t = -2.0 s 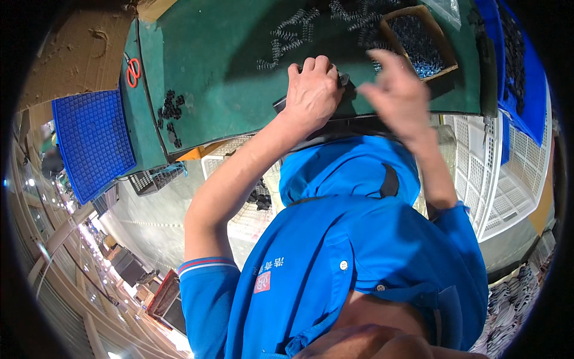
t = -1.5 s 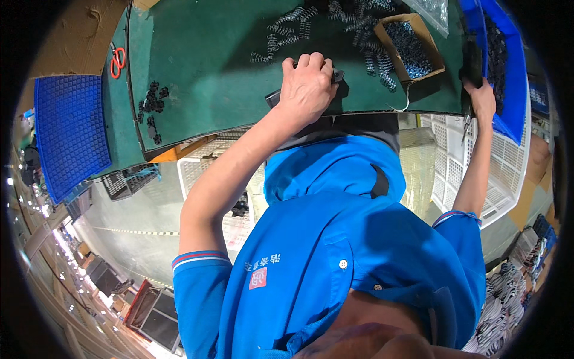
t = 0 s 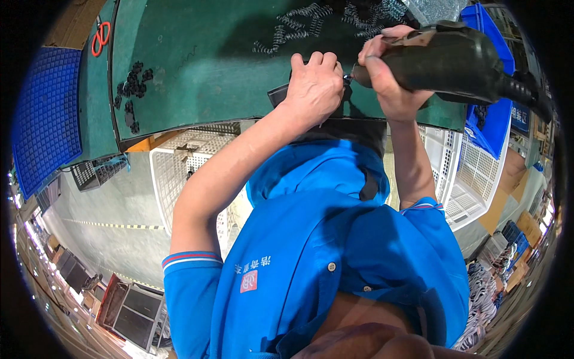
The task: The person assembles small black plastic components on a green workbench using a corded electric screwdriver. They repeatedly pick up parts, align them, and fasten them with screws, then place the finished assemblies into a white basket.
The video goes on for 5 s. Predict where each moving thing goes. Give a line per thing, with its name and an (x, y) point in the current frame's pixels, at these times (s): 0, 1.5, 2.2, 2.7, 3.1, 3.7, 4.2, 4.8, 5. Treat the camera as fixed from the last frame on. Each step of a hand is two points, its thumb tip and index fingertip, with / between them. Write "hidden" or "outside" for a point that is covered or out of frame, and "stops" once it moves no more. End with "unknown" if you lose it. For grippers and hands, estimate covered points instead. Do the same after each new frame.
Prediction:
dark green electric screwdriver: (432, 63) (456, 87) stops
black plastic joint housing: hidden hidden hidden hidden hidden (317, 93) (337, 103) stops
black plastic joint housing: hidden hidden hidden outside (200, 10) stops
left hand: (335, 85)/(331, 76) outside unknown
right hand: (371, 58)/(387, 28) (413, 71)/(410, 62) (413, 82)/(415, 78) (412, 77)/(415, 72) (412, 70)/(414, 66) (462, 147)/(464, 148) (439, 146)/(440, 147) (437, 145)/(438, 147) (433, 146)/(434, 148)

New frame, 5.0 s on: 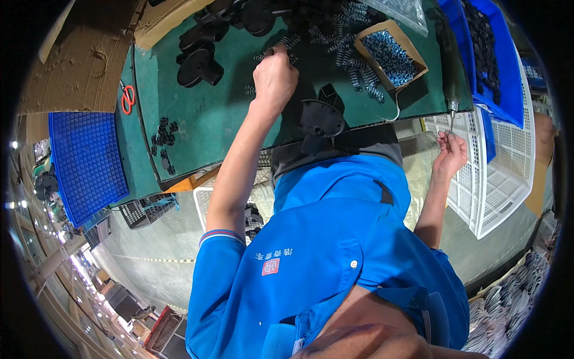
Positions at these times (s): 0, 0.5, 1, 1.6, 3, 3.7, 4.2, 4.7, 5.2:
black plastic joint housing: (321, 120) (321, 120) (321, 120) (321, 120) (324, 122) (332, 130) (326, 158) (337, 156) (332, 152)
metal coil spring: hidden (291, 65) (278, 62) (328, 91) hidden hidden hidden hidden hidden
small black plastic button: hidden hidden hidden hidden (330, 91) (333, 95) (323, 120) (336, 113) (326, 116)
left hand: (287, 65)/(284, 56) (296, 74)/(285, 66) (284, 65)/(285, 62) (332, 99)/(328, 88) (327, 114)/(313, 91) (318, 118)/(319, 96) (309, 127)/(331, 117) (320, 126)/(340, 117) (317, 124)/(335, 112)
right hand: (450, 134)/(452, 136) (450, 134)/(450, 132) (450, 134)/(457, 129) (320, 23)/(329, 14) (333, 99)/(331, 82) (332, 103)/(335, 88) (319, 131)/(329, 121) (337, 129)/(338, 109) (335, 124)/(338, 113)

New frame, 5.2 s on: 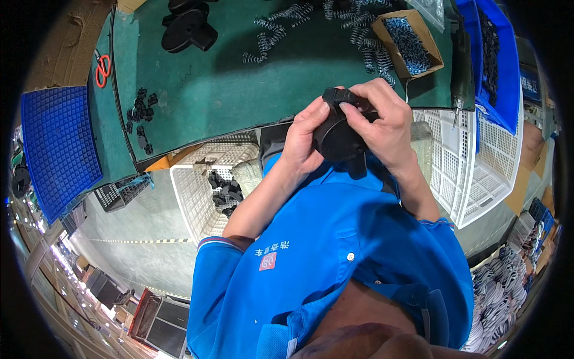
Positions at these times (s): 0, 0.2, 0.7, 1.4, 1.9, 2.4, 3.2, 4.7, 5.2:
dark green electric screwdriver: (460, 65) (460, 65) (460, 65) (460, 65) (460, 66) (481, 68) (413, 25) (434, 16) (421, 17)
black plastic joint housing: (343, 137) (341, 140) (337, 144) (309, 99) (297, 93) (299, 92) stops
small black plastic button: (335, 96) (334, 99) (332, 102) (325, 76) (332, 79) (336, 75) (342, 77) (336, 78) (336, 80)
small bluish screw: hidden hidden hidden hidden (451, 128) (432, 119) (333, 71) hidden (328, 55)
left hand: (324, 103)/(343, 93) (326, 108)/(338, 93) (329, 112)/(338, 100) (327, 91)/(322, 71) (324, 90)/(322, 69) (328, 87)/(325, 67) (334, 87)/(328, 72) (329, 92)/(326, 69) (329, 91)/(328, 65)
right hand: (346, 106)/(351, 95) (348, 108)/(356, 99) (347, 115)/(352, 104) (341, 81)/(335, 77) (460, 65)/(478, 68) (478, 75)/(469, 50) (374, 32)/(373, 21) (390, 22)/(382, 16) (388, 15)/outside

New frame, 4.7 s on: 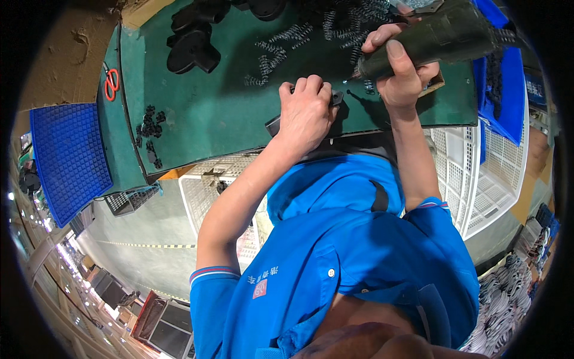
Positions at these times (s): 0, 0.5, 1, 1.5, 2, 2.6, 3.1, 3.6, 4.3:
dark green electric screwdriver: (430, 40) (419, 39) (424, 44) (403, 41) (403, 41) (430, 45) (416, 48) (422, 53) (432, 55)
right hand: (387, 47)/(379, 39) (386, 37)/(395, 11) (383, 32)/(385, 18) (383, 31)/(380, 25) (384, 27)/(395, 18) (401, 37)/(394, 27) (406, 40)/(391, 33) (408, 44)/(396, 34) (417, 47)/(401, 37)

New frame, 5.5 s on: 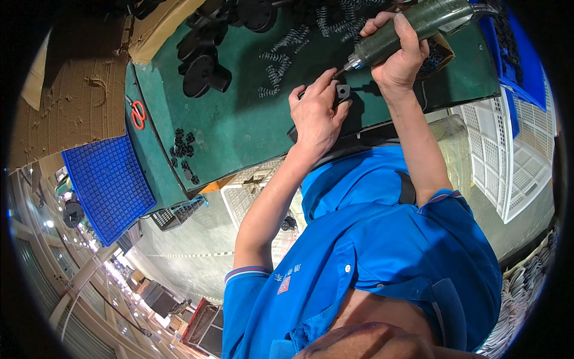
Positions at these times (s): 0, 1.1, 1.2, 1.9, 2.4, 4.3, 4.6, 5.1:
dark green electric screwdriver: (413, 29) (410, 28) (410, 27) (417, 28) (421, 41) (494, 35) (480, 52) (480, 52)
black plastic joint housing: (317, 115) (319, 115) (319, 115) (321, 113) (322, 114) (322, 108) (263, 150) hidden
small black plastic button: (343, 91) (345, 91) (345, 91) (349, 88) (354, 92) (349, 88) (280, 134) hidden
small bluish screw: hidden hidden hidden (334, 79) (340, 97) (349, 87) hidden hidden
left hand: (347, 105)/(337, 85) (348, 105)/(338, 84) (348, 106)/(338, 84) (350, 102)/(340, 84) (352, 101)/(343, 87) (347, 99)/(338, 88) (283, 142)/(271, 139) (224, 154)/(210, 147)
right hand: (402, 20)/(389, 15) (401, 17)/(391, 11) (400, 18)/(389, 12) (397, 17)/outside (389, 57)/outside (468, 37)/(471, 18) (480, 40)/(489, 25) (420, 47)/(421, 42)

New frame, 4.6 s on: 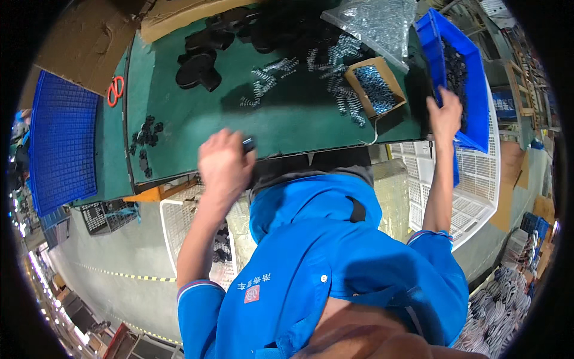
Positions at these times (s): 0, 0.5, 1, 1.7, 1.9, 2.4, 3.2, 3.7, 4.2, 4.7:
black plastic joint housing: (197, 73) (197, 73) (214, 103) (312, 126) (312, 126) (312, 126) (320, 131) (318, 130) (318, 130) (304, 123)
metal coil spring: hidden hidden hidden (286, 63) (281, 60) (319, 93) (313, 101) stops
small black plastic button: hidden hidden hidden hidden hidden hidden hidden hidden (315, 81) (317, 102)
left hand: (249, 152)/(239, 146) (185, 154)/(173, 146) (197, 99)/(202, 93) (291, 83)/(289, 74) (289, 78)/(287, 70) (321, 100)/(321, 94) (317, 120)/(299, 101) (316, 118)/(303, 106) (317, 118)/(303, 104) (322, 124)/(316, 91)
right hand: (431, 96)/(442, 85) (380, 99)/(381, 95) (442, 160)/(443, 152) (430, 163)/(434, 155) (431, 163)/(434, 155) (433, 163)/(435, 156) (322, 63)/(326, 57) (308, 76)/(315, 61) (319, 88)/(315, 76) (321, 101)/(315, 99)

